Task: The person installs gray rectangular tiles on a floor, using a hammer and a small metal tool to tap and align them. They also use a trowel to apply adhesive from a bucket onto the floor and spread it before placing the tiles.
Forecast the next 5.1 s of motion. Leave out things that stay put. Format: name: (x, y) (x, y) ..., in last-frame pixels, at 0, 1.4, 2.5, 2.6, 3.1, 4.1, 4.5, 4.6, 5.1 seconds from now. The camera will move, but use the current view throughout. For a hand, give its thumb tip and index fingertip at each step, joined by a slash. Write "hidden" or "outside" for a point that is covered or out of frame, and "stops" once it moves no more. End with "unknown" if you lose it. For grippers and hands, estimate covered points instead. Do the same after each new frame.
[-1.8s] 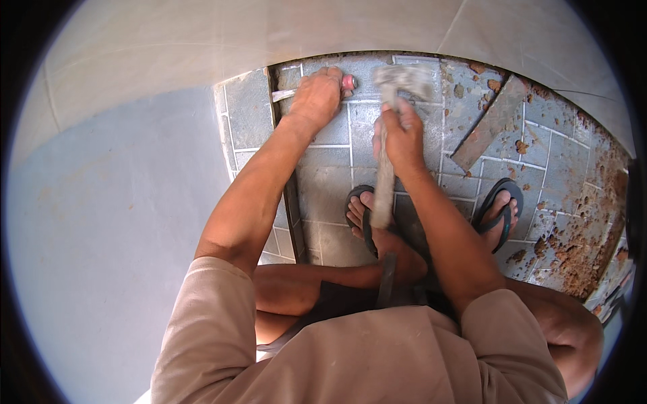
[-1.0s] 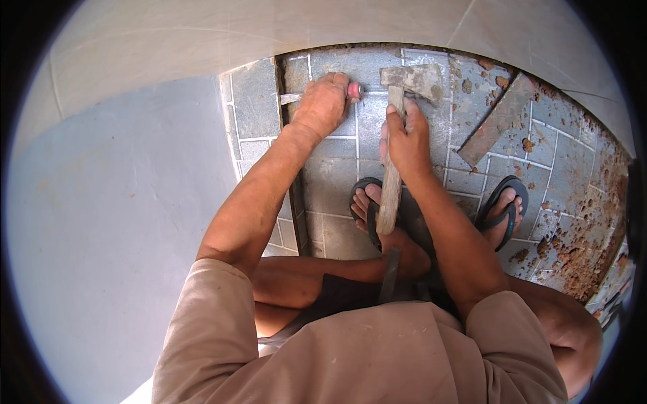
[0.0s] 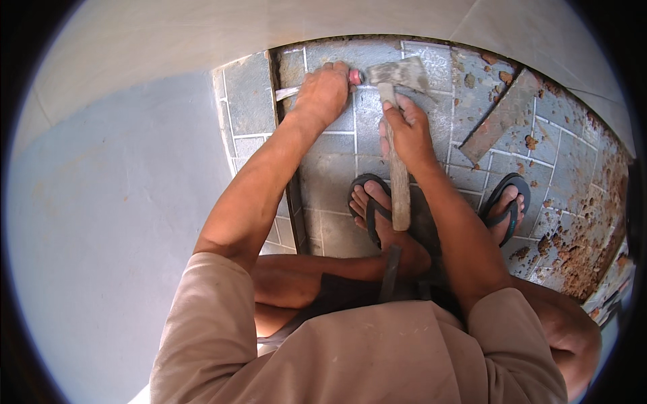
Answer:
red-handled chisel: (326, 85) (328, 102) (322, 84) (321, 87) (322, 76) (319, 64) (320, 65) (320, 63) (319, 56)
wooden-handled hatchet hammer: (393, 129) (401, 133) (393, 128) (392, 132) (396, 126) (396, 116) (390, 118) (391, 122) (378, 117)
left hand: (351, 84)/(340, 74) (351, 103)/(345, 92) (348, 85)/(338, 77) (347, 85)/(339, 77) (347, 74)/(338, 65) (339, 68)/(334, 57) (340, 69)/(336, 58) (340, 66)/(336, 55) (335, 65)/(335, 54)
right hand: (386, 105)/(382, 105) (396, 106)/(395, 101) (382, 101)/(380, 95) (385, 103)/(384, 101) (387, 96)/(386, 91) (387, 84)/(385, 84) (387, 88)/(383, 87) (386, 87)/(382, 88) (375, 86)/(372, 87)

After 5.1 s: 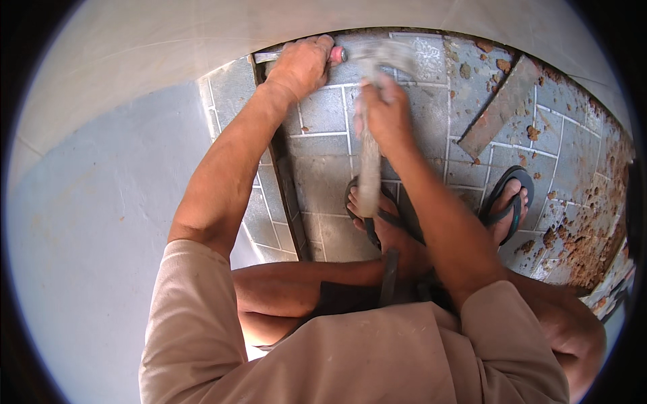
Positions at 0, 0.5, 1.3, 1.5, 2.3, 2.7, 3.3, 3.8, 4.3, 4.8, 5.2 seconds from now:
red-handled chisel: (305, 56) (304, 56) (300, 66) (299, 72) (296, 71) (302, 68) (301, 73) (321, 87) (293, 69) (289, 73) (283, 81)
wooden-handled hatchet hammer: (370, 115) (373, 113) (363, 138) (362, 141) (351, 149) (357, 138) (353, 148) (379, 140) (372, 124) (363, 124) (351, 126)
left hand: (322, 63)/(322, 52) (328, 58)/(322, 49) (317, 73)/(315, 73) (318, 78)/(313, 78) (314, 79)/(311, 79) (318, 73)/(315, 73) (326, 79)/(318, 80) (344, 81)/(340, 76) (324, 62)/(313, 59) (314, 66)/(309, 63) (317, 68)/(311, 68)
right hand: (365, 82)/(362, 84) (363, 81)/(362, 83) (356, 106)/(353, 107) (357, 108)/(352, 109) (346, 116)/(345, 120) (355, 106)/(353, 110) (347, 116)/(348, 122) (371, 105)/(372, 104) (357, 104)/(368, 88) (344, 105)/(357, 83) (345, 111)/(355, 85)

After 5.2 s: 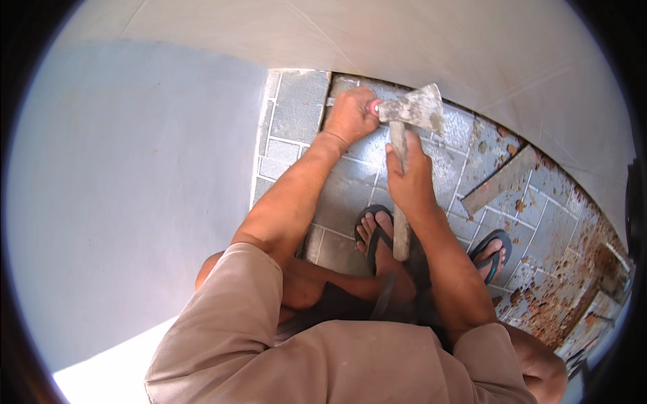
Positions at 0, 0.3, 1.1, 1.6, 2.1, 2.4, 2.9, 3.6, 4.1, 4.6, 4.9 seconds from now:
red-handled chisel: (358, 105) (355, 114) (366, 127) (383, 173) (372, 201) stops
wooden-handled hatchet hammer: (400, 159) (402, 161) (429, 168) (535, 219) (533, 228) stops
narrow gray tile strip: (499, 181) (499, 181) (499, 181) (499, 181) (499, 181) (499, 181) (499, 181) (499, 181) (499, 181) (509, 172) (509, 174)
left hand: (378, 107)/(374, 104) (378, 113)/(372, 112) (389, 125)/(383, 120) (395, 179)/(399, 169) (357, 185)/(350, 179) (273, 177)/(272, 130) (274, 181)/(272, 131) (274, 180)/(272, 132) (273, 178)/(271, 132) (277, 166)/(271, 128) (296, 139)/(276, 132)
right hand: (394, 147)/(407, 131) (394, 150)/(402, 137) (414, 159)/(424, 149) (526, 218)/(534, 210) (410, 151)/(404, 147) (336, 152)/(324, 150) (350, 115)/(339, 106) (345, 97)/(344, 82) (346, 96)/(348, 77) (489, 171)/(515, 183) (493, 171)/(506, 177)

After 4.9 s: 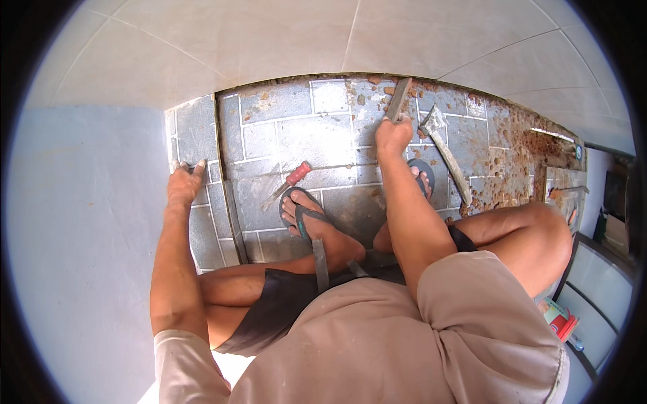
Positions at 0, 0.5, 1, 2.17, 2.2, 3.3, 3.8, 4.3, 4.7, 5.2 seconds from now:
narrow gray tile strip: (395, 111) (241, 142) (229, 142) (223, 136) (223, 135) stops
left hand: (204, 164)/(186, 166) (219, 184)/(184, 165) (230, 196)/(182, 163) (233, 178)/(185, 163) (233, 177)/(185, 163) (233, 178)/(185, 163) (232, 176)/(184, 163) (233, 172)/(184, 164) (233, 171)/(184, 164) (232, 166)/(186, 160)
right hand: (382, 117)/(397, 116) (242, 146)/(248, 137) (229, 150)/(236, 134) (227, 137)/(230, 117) (227, 136)/(230, 115) (225, 135)/(229, 109) (223, 127)/(227, 102) (226, 135)/(225, 107) (225, 130)/(225, 116) (359, 112)/(372, 95)

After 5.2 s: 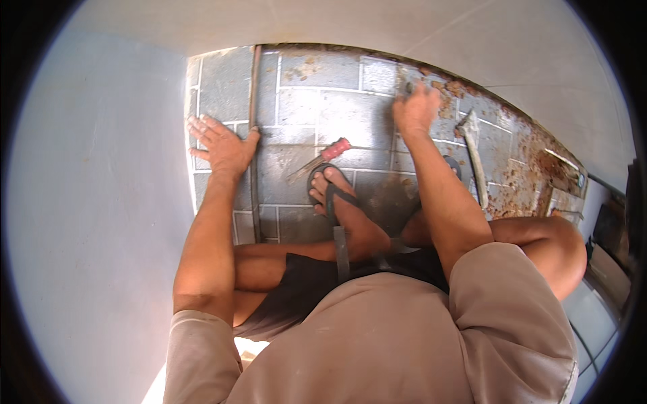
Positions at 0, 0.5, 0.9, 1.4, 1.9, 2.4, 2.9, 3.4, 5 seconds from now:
wooden-handled hatchet hammer: (475, 157) (468, 137) (458, 103) (390, 130) (320, 105) (317, 99) (322, 107) (320, 107) (411, 104)
left hand: (258, 130)/(204, 117) (257, 101)/(212, 80) (257, 102)/(212, 79) (260, 101)/(217, 76) (260, 101)/(217, 76) (261, 100)/(217, 75) (262, 110)/(217, 74) (261, 111)/(217, 74) (263, 115)/(212, 79)
right hand: (401, 98)/(417, 85) (461, 129)/(471, 121) (449, 87)/(453, 76) (459, 114)/(455, 100) (374, 106)/(374, 104) (377, 102)/(373, 101) (377, 111)/(374, 108) (376, 110)/(371, 108) (446, 116)/(454, 117)

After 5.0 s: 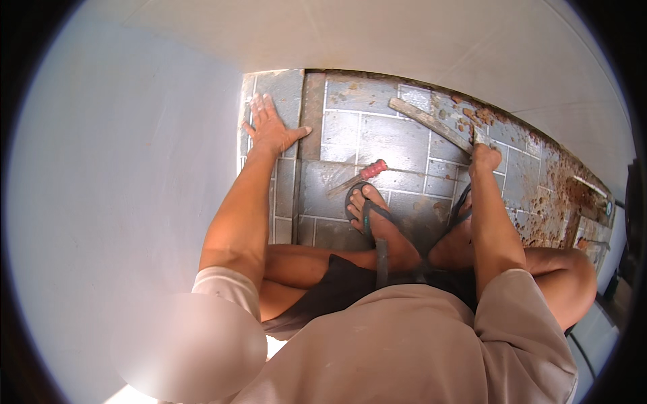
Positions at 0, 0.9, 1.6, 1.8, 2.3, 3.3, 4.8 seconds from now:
narrow gray tile strip: (312, 115) (306, 115) (447, 98) (561, 101) (537, 82) hidden hidden
mortar trowel: hidden hidden hidden hidden (427, 403) (415, 380) (425, 387)
left hand: (309, 133)/(265, 96) (310, 131)/(291, 112) (427, 99)/(427, 93) (550, 97)/(553, 107) (534, 80)/(536, 94) unknown
right hand: (478, 144)/(486, 144) (502, 153)/(506, 157) (518, 183)/(515, 183) (541, 303)/(541, 301) outside (408, 379)/(408, 376) (411, 385)/(408, 381)

